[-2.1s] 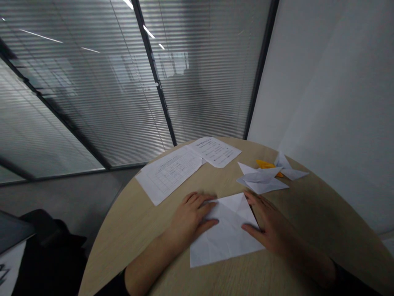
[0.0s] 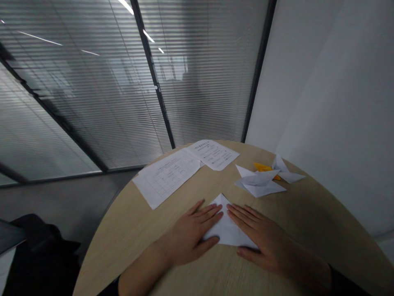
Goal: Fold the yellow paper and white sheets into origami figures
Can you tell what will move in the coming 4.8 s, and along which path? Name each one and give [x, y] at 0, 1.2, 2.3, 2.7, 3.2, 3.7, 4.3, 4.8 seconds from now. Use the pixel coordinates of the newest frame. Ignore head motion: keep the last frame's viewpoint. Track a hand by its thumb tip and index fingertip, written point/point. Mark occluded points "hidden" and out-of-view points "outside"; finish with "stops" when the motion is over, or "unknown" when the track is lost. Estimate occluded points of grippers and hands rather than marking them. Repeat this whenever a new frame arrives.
left hand: [217, 243]/[228, 215] [212, 225]/[214, 227] [208, 223]/[217, 221] [208, 222]/[211, 203] [209, 224]/[212, 203] [210, 223]/[214, 217] [205, 226]/[211, 228] [203, 221]/[204, 225]
right hand: [239, 249]/[224, 215] [247, 227]/[237, 226] [244, 235]/[230, 213] [245, 224]/[236, 213] [245, 226]/[235, 206] [248, 222]/[238, 210] [254, 226]/[244, 227] [252, 221]/[246, 224]

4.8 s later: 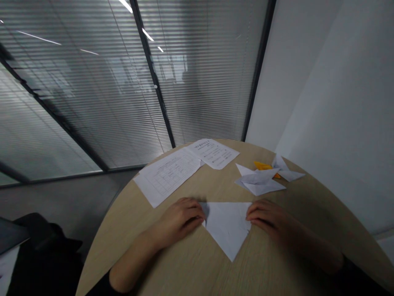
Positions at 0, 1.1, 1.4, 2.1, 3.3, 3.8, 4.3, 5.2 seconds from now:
white origami paper: [228, 225] [228, 226] [229, 227] [229, 227] [231, 238] [231, 237] [232, 241] [228, 231]
left hand: [203, 219]/[205, 223] [204, 221]/[213, 203] [204, 223]/[213, 208] [205, 223]/[215, 212] [204, 220]/[206, 223] [207, 229]/[210, 228] [211, 238]/[211, 228] [211, 218]/[209, 218]
right hand: [252, 219]/[246, 222] [251, 217]/[241, 203] [251, 217]/[240, 206] [250, 219]/[239, 202] [255, 220]/[249, 223] [250, 230]/[245, 222] [249, 228]/[249, 225] [241, 225]/[235, 217]

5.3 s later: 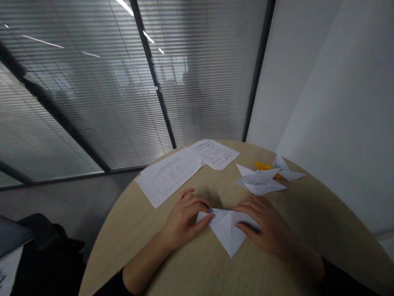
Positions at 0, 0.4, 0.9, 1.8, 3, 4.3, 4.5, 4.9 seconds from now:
white origami paper: [229, 228] [228, 232] [228, 231] [231, 214] [229, 213] [227, 221] stops
left hand: [212, 216]/[210, 216] [216, 217]/[215, 215] [209, 236]/[225, 222] [213, 213]/[211, 218] [213, 210]/[213, 208] [212, 218]/[223, 211] stops
right hand: [239, 221]/[233, 214] [234, 213]/[233, 217] [237, 213]/[237, 220] [251, 207]/[249, 208] [242, 209]/[240, 203] [230, 248]/[216, 215] [230, 248]/[218, 211] [237, 224]/[226, 201]

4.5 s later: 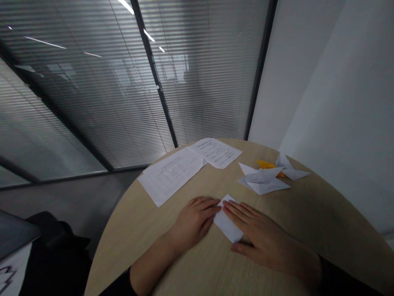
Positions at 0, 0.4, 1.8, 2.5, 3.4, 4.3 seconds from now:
left hand: [214, 217]/[226, 211] [215, 218]/[225, 211] [218, 214]/[222, 206] [222, 214]/[224, 214] [223, 223]/[220, 224] [219, 223]/[225, 203]
right hand: [233, 246]/[220, 210] [239, 222]/[228, 200] [241, 216]/[231, 200] [242, 212]/[238, 210] [234, 250]/[224, 211] [239, 216]/[231, 199]

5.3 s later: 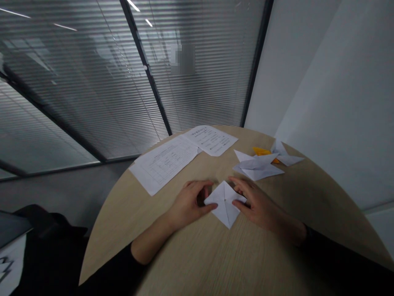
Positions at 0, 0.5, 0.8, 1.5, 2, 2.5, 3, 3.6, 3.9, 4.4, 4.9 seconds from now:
white origami paper: [226, 203] [225, 202] [231, 199] [225, 197] [220, 195] [223, 193] [223, 199] [227, 196] [224, 194] [226, 194] [224, 196]
left hand: [216, 205]/[214, 187] [217, 199]/[210, 199] [209, 197]/[215, 197] [214, 201]/[215, 198] [215, 203]/[221, 199] [214, 201]/[217, 197] [215, 198]/[218, 197] [223, 202]/[213, 198] [212, 198]/[213, 194] [213, 195]/[215, 194] [221, 199]/[218, 198]
right hand: [235, 199]/[227, 179] [235, 196]/[236, 198] [249, 194]/[238, 199] [236, 198]/[227, 185] [230, 223]/[217, 194] [232, 209]/[221, 190] [227, 202]/[222, 198] [235, 191]/[226, 186] [237, 192]/[228, 191] [238, 195]/[230, 189] [231, 194]/[232, 188]

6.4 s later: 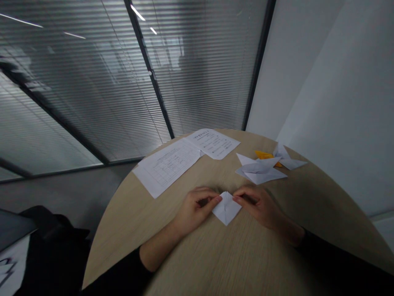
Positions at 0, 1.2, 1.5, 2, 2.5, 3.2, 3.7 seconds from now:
white origami paper: [227, 208] [224, 183] [225, 190] [225, 193] [261, 187] [306, 179] [306, 180]
left hand: [223, 198]/[223, 204] [198, 177]/[198, 187] [201, 180]/[199, 187] [219, 195]/[213, 193] [213, 191]/[213, 193] [214, 201]/[215, 195] [219, 206]/[219, 189]
right hand: [232, 197]/[233, 203] [248, 184]/[247, 186] [239, 189]/[240, 183] [240, 192]/[240, 191] unknown

